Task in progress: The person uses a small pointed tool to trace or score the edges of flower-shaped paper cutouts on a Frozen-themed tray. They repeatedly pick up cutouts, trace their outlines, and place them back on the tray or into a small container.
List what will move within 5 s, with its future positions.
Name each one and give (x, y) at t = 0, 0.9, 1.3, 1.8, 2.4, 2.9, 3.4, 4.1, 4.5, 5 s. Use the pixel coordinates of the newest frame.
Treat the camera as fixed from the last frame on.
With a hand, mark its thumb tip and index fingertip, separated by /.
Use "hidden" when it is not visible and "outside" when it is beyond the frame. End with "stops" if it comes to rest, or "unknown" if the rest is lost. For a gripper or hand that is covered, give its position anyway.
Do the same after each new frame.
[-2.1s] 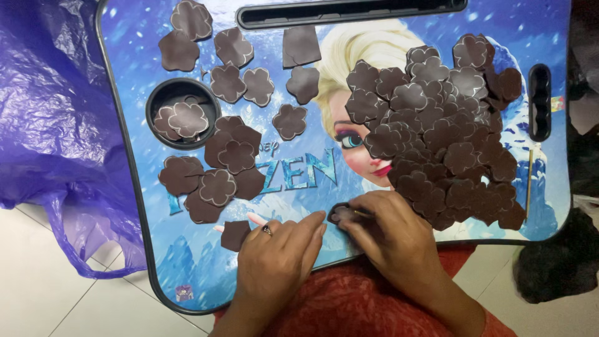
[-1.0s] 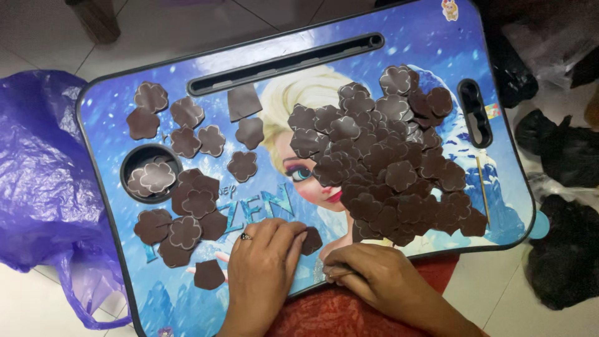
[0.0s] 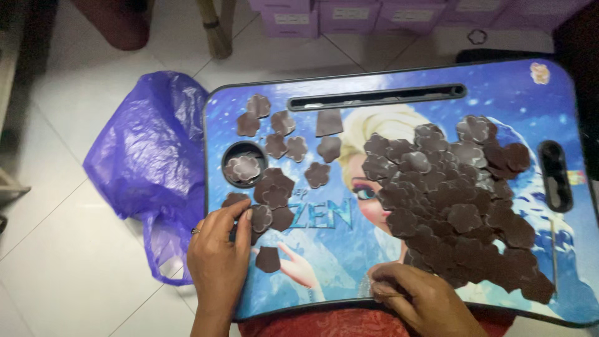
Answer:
thin gold tracing tool: (335, 321) (324, 330) (337, 335) (374, 325) (420, 313) (383, 293) (371, 292) (391, 295) (380, 310) (381, 319)
small translucent flower template: (368, 286) (309, 334) outside outside (402, 309) (371, 295) (364, 295) (362, 297) (362, 298) (363, 305)
brown outlined flower cutout: (261, 218) (184, 275) (250, 287) (396, 297) (392, 304) (372, 294) (365, 294) (364, 296) (363, 297) (363, 304)
left hand: (247, 215)/(244, 205) (193, 285)/(186, 276) (234, 294)/(239, 285) (382, 307)/(372, 294) (395, 322)/(384, 295) (376, 310)/(366, 284) (367, 310)/(358, 276) (354, 301)/(350, 288) (354, 302)/(349, 291) (354, 309)/(349, 297)
right hand: (374, 293)/(372, 272) (309, 336)/(317, 317) outside/(333, 322) outside (411, 310)/(414, 302) (380, 300)/(378, 288) (367, 295)/(366, 288) (380, 299)/(385, 286) (372, 309)/(377, 299) (373, 318)/(378, 305)

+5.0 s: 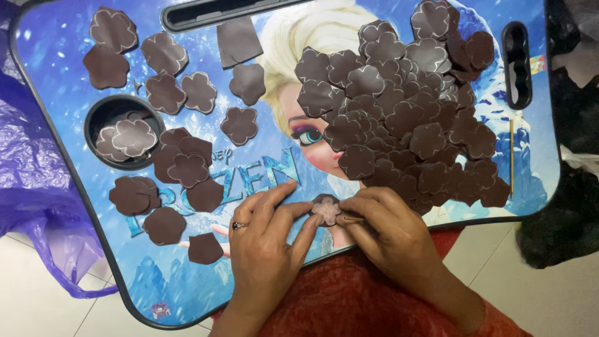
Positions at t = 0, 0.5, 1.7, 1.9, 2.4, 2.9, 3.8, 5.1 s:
thin gold tracing tool: (354, 219) (354, 217) (399, 228) (411, 257) (316, 269) (304, 262) (311, 248) (330, 239)
small translucent flower template: (327, 211) (325, 207) (322, 225) (320, 227) (308, 231) (300, 228) (302, 225) (306, 229)
brown outlined flower cutout: (327, 209) (325, 205) (322, 225) (320, 227) (309, 231) (300, 227) (302, 226) (307, 228)
left hand: (316, 219)/(305, 207) (315, 217)/(305, 203) (309, 248)/(322, 221) (319, 257)/(319, 226) (294, 272)/(299, 250) (287, 268)/(291, 245) (291, 263)/(295, 236) (294, 264)/(301, 231)
right hand: (343, 221)/(347, 203) (346, 219)/(346, 199) (409, 246)/(393, 228) (406, 247)/(385, 225) (305, 268)/(300, 259) (290, 259)/(288, 253) (295, 240)/(293, 239) (314, 232)/(314, 230)

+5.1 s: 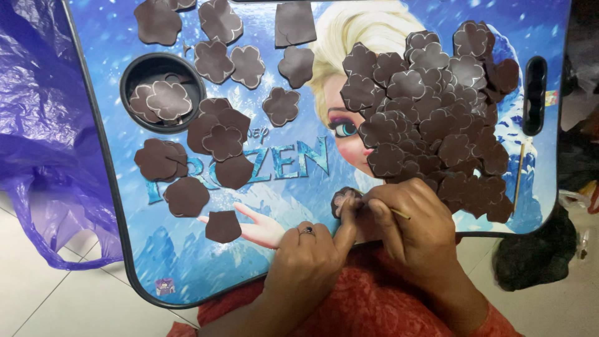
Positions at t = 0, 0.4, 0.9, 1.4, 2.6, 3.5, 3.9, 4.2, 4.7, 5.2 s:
thin gold tracing tool: (387, 208) (390, 211) (389, 219) (394, 220) (380, 229) (369, 230) (379, 229) (369, 227) (365, 228) (356, 231)
left hand: (330, 237)/(342, 204) (330, 237)/(346, 199) (325, 239)/(344, 201) (324, 236)/(342, 200) (341, 218)/(342, 201) (332, 218)/(341, 194) (330, 213)/(340, 196) (330, 209)/(339, 194) (328, 205)/(337, 194) (320, 247)/(314, 249)
right hand: (370, 199)/(370, 197) (374, 203)/(376, 203) (372, 210)/(372, 208) (379, 212)/(380, 212) (368, 224)/(369, 221) (355, 226)/(355, 223) (366, 224)/(365, 223) (353, 222)/(354, 218) (348, 223)/(351, 219) (345, 227)/(341, 221)

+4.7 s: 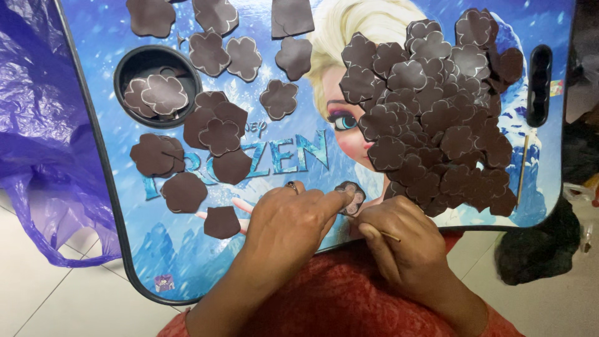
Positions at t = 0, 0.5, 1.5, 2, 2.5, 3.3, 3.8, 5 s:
thin gold tracing tool: (376, 229) (368, 233) (361, 230) (364, 222) (361, 215) (397, 203) (408, 212) (388, 216)
small translucent flower template: (351, 198) (349, 200) (346, 198) (345, 196) (344, 195) (349, 196) (356, 199) (375, 212)
brown outlined flower cutout: (350, 198) (349, 200) (346, 198) (345, 196) (345, 196) (349, 196) (356, 199) (364, 209)
left hand: (338, 207)/(348, 196) (330, 247)/(324, 249) (327, 246)/(321, 244) (329, 243)/(323, 236) (328, 242)/(324, 235) (338, 232)/(345, 199) (343, 229)/(355, 196) (352, 229)/(346, 207)
right hand: (360, 224)/(362, 220) (356, 229)/(352, 223) (345, 225)/(346, 220) (347, 215)/(346, 213) (344, 209)/(345, 206) (386, 195)/(385, 194) (393, 203)/(390, 202) (376, 219)/(386, 203)

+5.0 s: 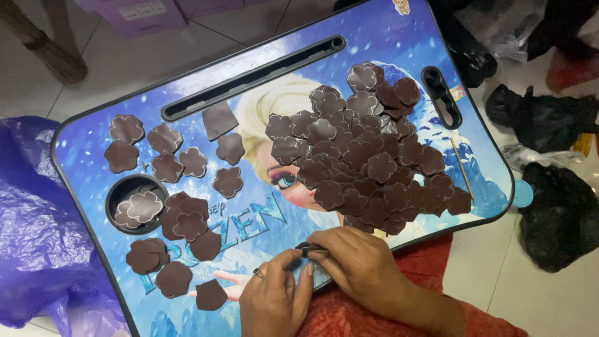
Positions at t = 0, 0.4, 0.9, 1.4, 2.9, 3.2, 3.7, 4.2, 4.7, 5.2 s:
thin gold tracing tool: (321, 251) (379, 215) (421, 198) hidden (309, 289) (324, 299) (330, 279) (287, 259) (278, 262) (276, 269)
small translucent flower template: (309, 251) (370, 217) hidden hidden (303, 297) (312, 304) (310, 279) (268, 271) (262, 266) (261, 268)
brown outlined flower cutout: (307, 249) (372, 212) (414, 193) hidden hidden hidden hidden hidden hidden hidden
brown rounded flower cutout: (173, 279) (173, 279) (173, 279) (173, 279) (173, 279) (290, 272) (290, 268) (278, 258) stops
left hand: (310, 269)/(296, 252) (309, 266)/(299, 252) (310, 268)/(296, 275) (299, 319)/(278, 322) (264, 319)/(247, 300) (289, 321)/(267, 301) (282, 306)/(269, 283) (272, 285)/(252, 271) (265, 283)/(251, 265) (249, 284)/(250, 265)
right hand: (313, 256)/(314, 241) (367, 219)/(372, 202) (407, 201)/(415, 183) (278, 259)/(271, 231) (313, 291)/(303, 271) (320, 313)/(317, 289) (322, 285)/(323, 269) (277, 266)/(272, 257) (270, 264)/(267, 254) (267, 268)/(266, 260)

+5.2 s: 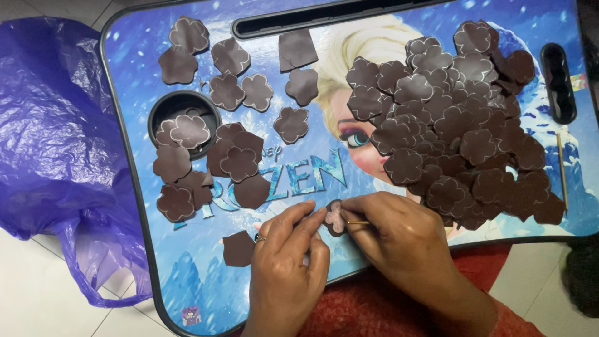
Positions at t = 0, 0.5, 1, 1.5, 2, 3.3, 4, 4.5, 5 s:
thin gold tracing tool: (358, 223) (360, 231) (375, 231) (381, 225) (380, 223) (382, 225) (391, 224) (361, 258) (347, 261)
small translucent flower template: (335, 218) (338, 222) (348, 217) (349, 215) (348, 213) (349, 214) (344, 220) (336, 220) (332, 221)
brown rounded flower cutout: (334, 217) (337, 220) (345, 216) (346, 214) (345, 213) (346, 212) (344, 220) (337, 220) (333, 221)
left hand: (313, 236)/(320, 212) (337, 237)/(324, 219) (344, 234)/(332, 214) (339, 238)/(332, 209) (338, 228)/(324, 211) (339, 229)/(329, 214) (336, 241)/(342, 218) (335, 253)/(327, 255) (331, 261)/(324, 256)
right hand: (345, 219)/(347, 209) (349, 225)/(350, 212) (359, 239)/(361, 203) (362, 234)/(363, 203) (358, 232)/(363, 201) (370, 221)/(367, 200) (384, 228)/(376, 211) (345, 252)/(343, 243) (331, 253)/(329, 246)

